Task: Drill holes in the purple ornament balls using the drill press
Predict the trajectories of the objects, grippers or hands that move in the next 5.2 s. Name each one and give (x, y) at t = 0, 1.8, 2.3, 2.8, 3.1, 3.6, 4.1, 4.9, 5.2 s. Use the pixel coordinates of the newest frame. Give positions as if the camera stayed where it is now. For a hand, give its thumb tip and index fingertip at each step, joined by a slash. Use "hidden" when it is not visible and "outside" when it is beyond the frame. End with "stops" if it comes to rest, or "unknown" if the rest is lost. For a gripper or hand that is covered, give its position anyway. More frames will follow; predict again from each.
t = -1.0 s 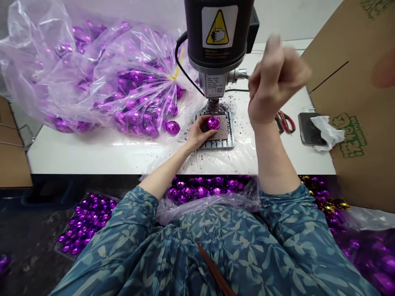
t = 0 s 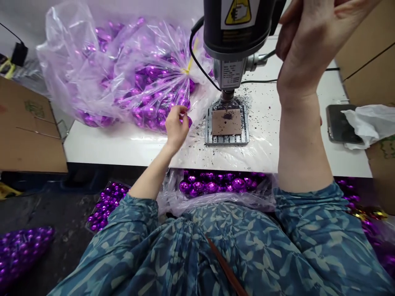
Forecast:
drill press feed lever: (270, 54) hidden hidden hidden (274, 48) (273, 47) (274, 48) (275, 50) (274, 54)
purple ornament ball: hidden hidden hidden hidden hidden hidden (187, 92) (211, 117) (216, 118)

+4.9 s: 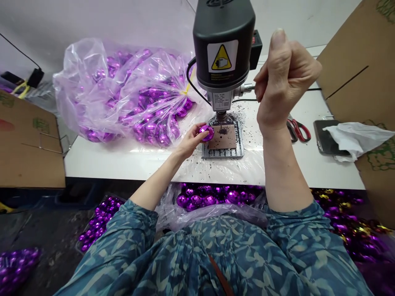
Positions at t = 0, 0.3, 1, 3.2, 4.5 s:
purple ornament ball: (207, 133) (212, 133) (221, 133) hidden hidden
left hand: (208, 130)/(207, 126) (211, 131)/(210, 126) (224, 139)/(218, 127) (186, 130)/(191, 131) (190, 116)/(197, 123)
right hand: (298, 18)/(259, 84) (287, 19)/(259, 82) (281, 32)/(260, 83) outside/(271, 47) (283, 6)/(263, 61)

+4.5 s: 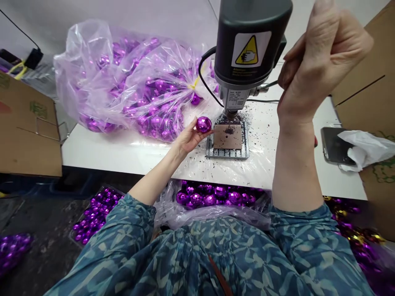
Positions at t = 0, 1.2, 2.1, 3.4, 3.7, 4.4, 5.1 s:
drill press feed lever: (273, 84) (276, 87) (269, 96) hidden (274, 77) stops
purple ornament ball: (204, 125) (228, 133) (228, 133) (226, 197) hidden hidden hidden
purple ornament ball: (196, 99) (196, 99) (196, 99) (196, 99) (196, 99) (200, 101) (208, 128)
left hand: (197, 113)/(203, 120) (231, 142)/(225, 127) (232, 142)/(225, 127) (229, 213)/(231, 195) (209, 148)/(217, 149) (203, 100)/(202, 98) (206, 116)/(209, 120)
right hand: outside/(289, 59) (330, 17)/(289, 60) (292, 88)/(281, 116) unknown

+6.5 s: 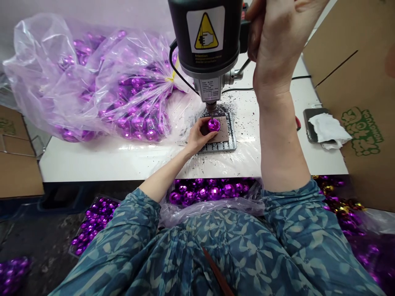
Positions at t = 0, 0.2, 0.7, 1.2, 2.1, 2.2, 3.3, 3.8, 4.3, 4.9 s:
drill press feed lever: (246, 64) (245, 70) (242, 80) (242, 82) (241, 75) (241, 73) (239, 66) (240, 65) (244, 71) (244, 71)
purple ornament ball: hidden hidden hidden hidden hidden hidden hidden (182, 108) (206, 128) (209, 122)
left hand: (218, 132)/(211, 120) (218, 132)/(210, 121) (218, 132)/(210, 121) (219, 132)/(210, 121) (207, 200)/(205, 189) (207, 199)/(206, 188) unknown
right hand: outside/(249, 22) outside/(250, 47) (264, 49)/(252, 94) (254, 87)/(250, 112) unknown

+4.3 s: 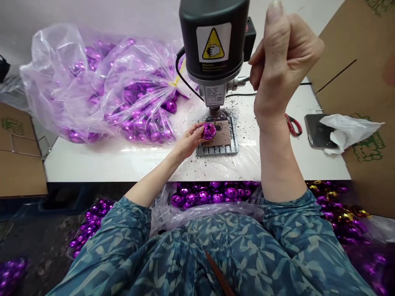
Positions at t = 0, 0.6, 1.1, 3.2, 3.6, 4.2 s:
drill press feed lever: (248, 80) (248, 80) (249, 80) hidden hidden (246, 71)
purple ornament ball: (209, 132) (211, 126) (215, 129) (216, 187) hidden hidden
left hand: (204, 128)/(207, 125) (213, 130)/(208, 120) (220, 137)/(213, 123) (219, 198)/(225, 185) (208, 181)/(217, 181) (182, 105)/(178, 99)

